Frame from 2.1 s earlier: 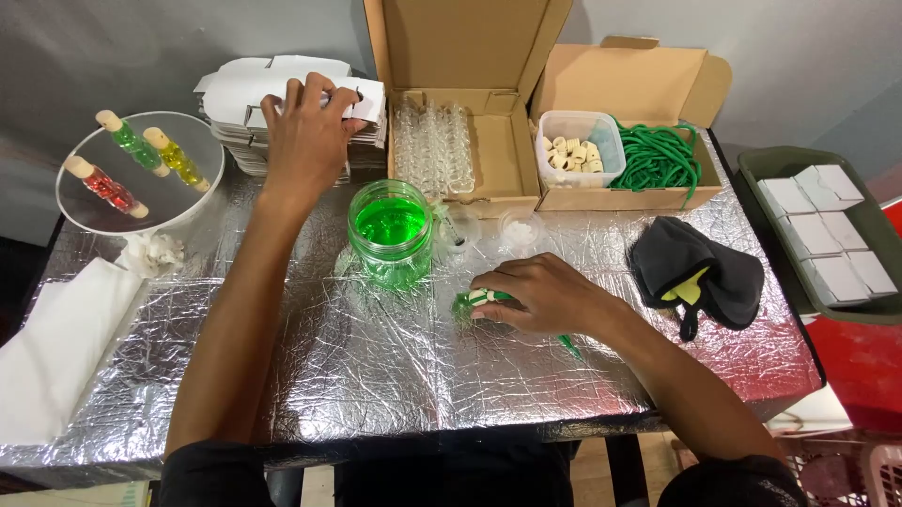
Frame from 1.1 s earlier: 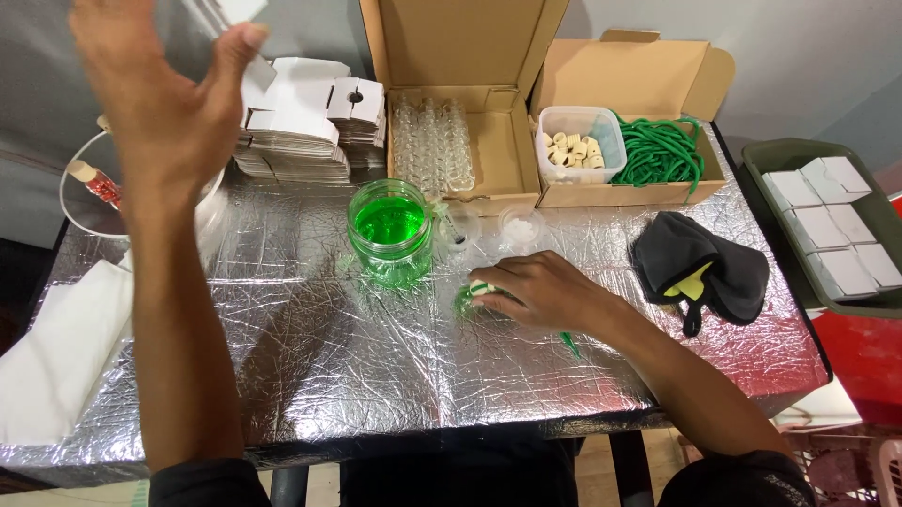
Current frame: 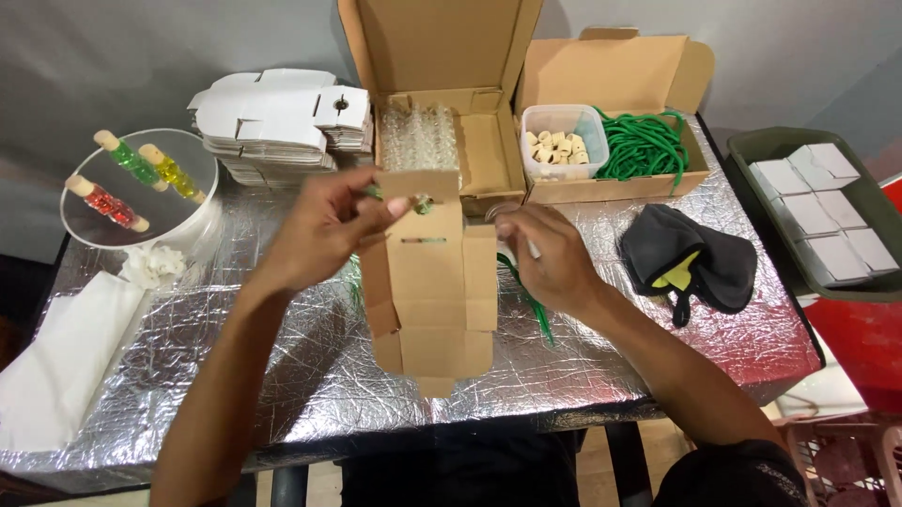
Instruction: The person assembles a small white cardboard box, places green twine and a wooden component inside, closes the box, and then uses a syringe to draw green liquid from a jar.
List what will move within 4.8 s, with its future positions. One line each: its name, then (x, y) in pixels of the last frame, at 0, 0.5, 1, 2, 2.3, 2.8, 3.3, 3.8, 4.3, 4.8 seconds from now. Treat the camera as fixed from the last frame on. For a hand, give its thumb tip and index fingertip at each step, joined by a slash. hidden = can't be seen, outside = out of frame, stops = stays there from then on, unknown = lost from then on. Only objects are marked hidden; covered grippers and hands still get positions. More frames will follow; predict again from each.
small white folding cardboard box: (427, 282) (474, 306) (499, 250) (474, 241) (480, 246) (474, 245) (469, 262) (476, 279) (490, 291) (491, 298)
left hand: (398, 207)/(408, 202) (449, 240)/(449, 247) (483, 278)/(482, 284) (460, 290)/(436, 223) (444, 269)/(435, 220) (440, 265)/(423, 208) (438, 275)/(431, 220) (419, 265)/(459, 235) (436, 259)/(468, 224) (447, 272)/(430, 241)
right hand: (510, 226)/(488, 225) (496, 263)/(519, 284) (534, 210)/(551, 241) (502, 234)/(508, 257) (520, 219)/(519, 240) (519, 216)/(511, 192) (523, 229)/(501, 214) (508, 246)/(494, 218) (511, 234)/(500, 222) (502, 237)/(494, 230)

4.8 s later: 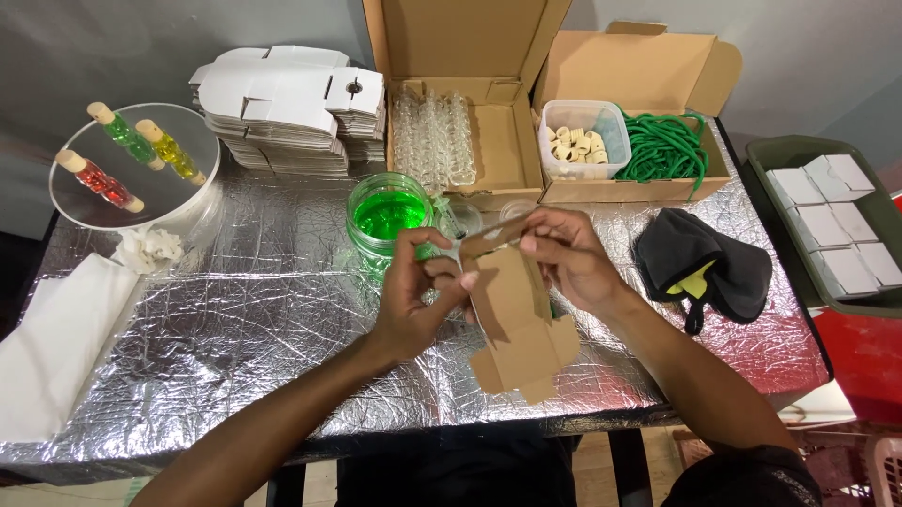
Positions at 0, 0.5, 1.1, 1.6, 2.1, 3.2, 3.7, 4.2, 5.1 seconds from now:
small white folding cardboard box: (512, 306) (520, 295) (517, 293) (520, 285) (514, 267) (502, 283) (500, 311) (499, 317) (500, 319)
left hand: (470, 278)/(451, 244) (470, 280)/(477, 226) (463, 271)/(441, 202) (481, 288)/(451, 213) (490, 309)/(478, 217) (483, 284)/(450, 220) (451, 271)/(460, 229) (474, 277)/(483, 232) (471, 281)/(485, 236)
right hand: (523, 241)/(514, 233) (542, 218)/(526, 217) (536, 214)/(522, 215) (529, 206)/(525, 222) (544, 199)/(542, 211) (543, 228)/(520, 202) (529, 222)/(509, 216) (549, 231)/(511, 234) (524, 260)/(503, 241)

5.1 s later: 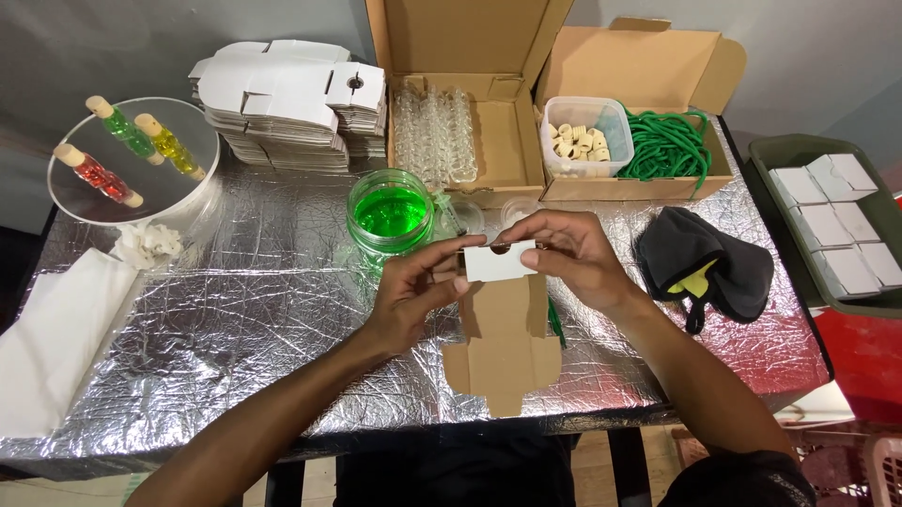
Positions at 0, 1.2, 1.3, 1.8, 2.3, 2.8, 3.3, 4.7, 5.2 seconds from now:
small white folding cardboard box: (500, 318) (503, 322) (497, 319) (492, 328) (491, 321) (484, 323) (486, 324) (470, 267) (486, 270)
left hand: (471, 280)/(486, 235) (482, 284)/(486, 247) (475, 284)/(478, 248) (483, 281)/(483, 258) (469, 268)/(470, 248) (466, 269)/(467, 253) (464, 273)/(469, 255) (470, 305)/(483, 286) (510, 332)/(477, 226)
right hand: (524, 259)/(503, 239) (534, 258)/(509, 244) (531, 257)/(510, 243) (526, 274)/(509, 258) (517, 264)/(501, 251) (506, 277)/(501, 261) (504, 275)/(509, 265) (518, 242)/(514, 207) (490, 275)/(484, 226)

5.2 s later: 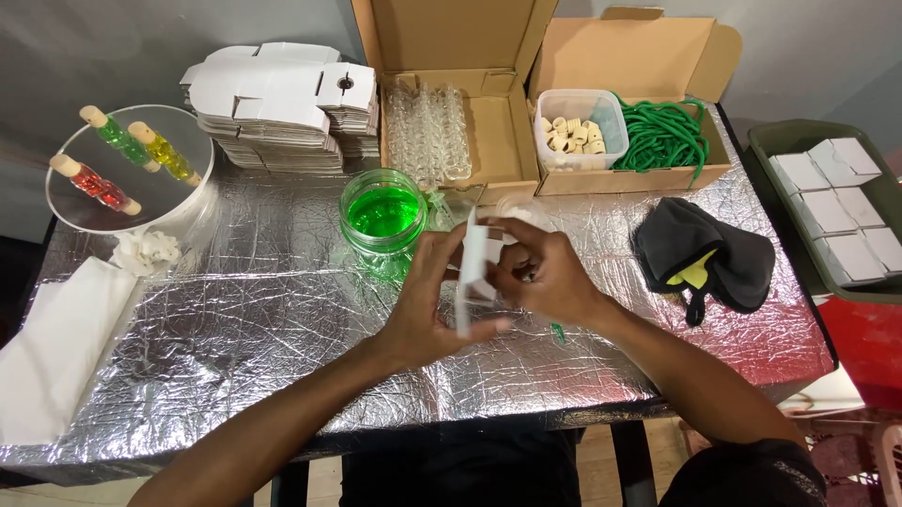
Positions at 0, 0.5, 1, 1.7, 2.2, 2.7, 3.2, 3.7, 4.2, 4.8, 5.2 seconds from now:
small white folding cardboard box: (478, 268) (455, 209) (464, 200) (471, 207) (477, 223) (494, 267) (474, 254) (436, 239) (430, 231) (452, 232) (465, 242)
small green bottle with wooden cap and green cord: (557, 332) (557, 332) (557, 332) (557, 332) (557, 332) (536, 305) (519, 283) (505, 264) (510, 251) (520, 258) (507, 256)
left hand: (503, 329)/(468, 223) (469, 280)/(460, 226) (449, 261)/(429, 202) (438, 257)/(454, 218) (442, 256)/(455, 220) (484, 319)/(476, 246) (481, 310)/(449, 231) (457, 299)/(411, 209) (442, 278)/(402, 196) (471, 281)/(428, 202) (484, 288)/(451, 209)
right hand: (482, 272)/(475, 223) (504, 245)/(512, 247) (513, 241)/(505, 194) (512, 245)/(504, 210) (515, 253)/(500, 195) (518, 228)/(501, 225) (526, 217)/(500, 222) (468, 270)/(512, 291) (491, 252)/(488, 238) (523, 255)/(516, 246) (519, 251)/(509, 243)

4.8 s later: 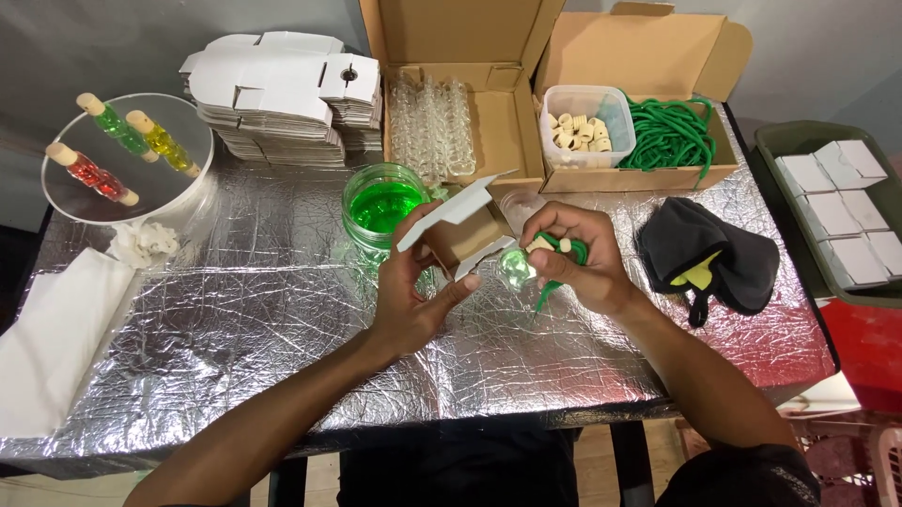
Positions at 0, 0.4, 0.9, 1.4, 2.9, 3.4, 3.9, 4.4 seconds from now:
small white folding cardboard box: (459, 230) (472, 240) (481, 240) stops
small green bottle with wooden cap and green cord: (530, 258) (517, 255) (506, 248) (495, 258) (488, 251) (488, 255) stops
left hand: (478, 279)/(436, 198) (491, 287)/(458, 206) (496, 297)/(470, 217) (495, 297)/(470, 220) (495, 296)/(469, 217) (497, 302)/(474, 222) stops
right hand: (531, 254)/(523, 244) (528, 250)/(517, 241) (518, 248)/(510, 235) (500, 262)/(505, 248) (507, 245)/(522, 239) stops

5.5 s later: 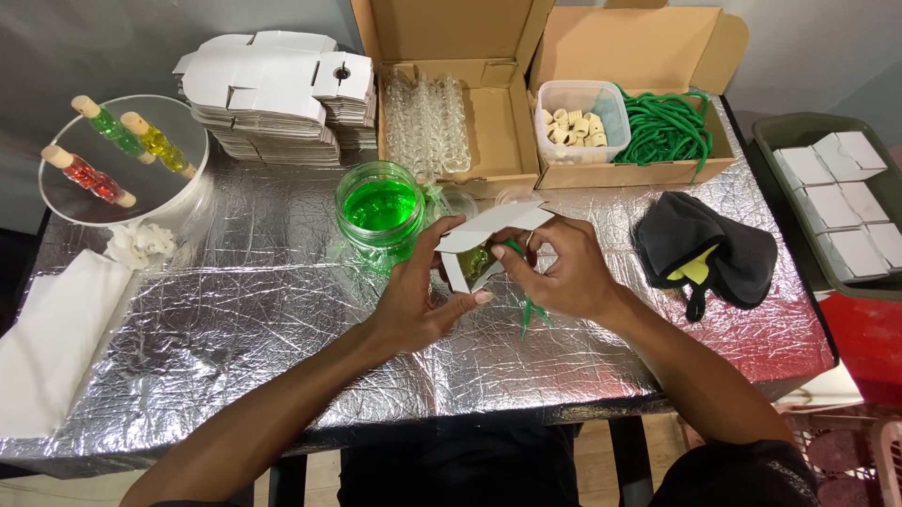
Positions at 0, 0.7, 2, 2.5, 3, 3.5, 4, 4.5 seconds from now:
right hand: (504, 251)/(508, 245) (488, 253)/(479, 231) (495, 280)/(491, 251) (482, 277)/(513, 271) (487, 275)/(501, 262) (489, 279)/(490, 252) (487, 277)/(519, 278) (512, 259)/(518, 246)

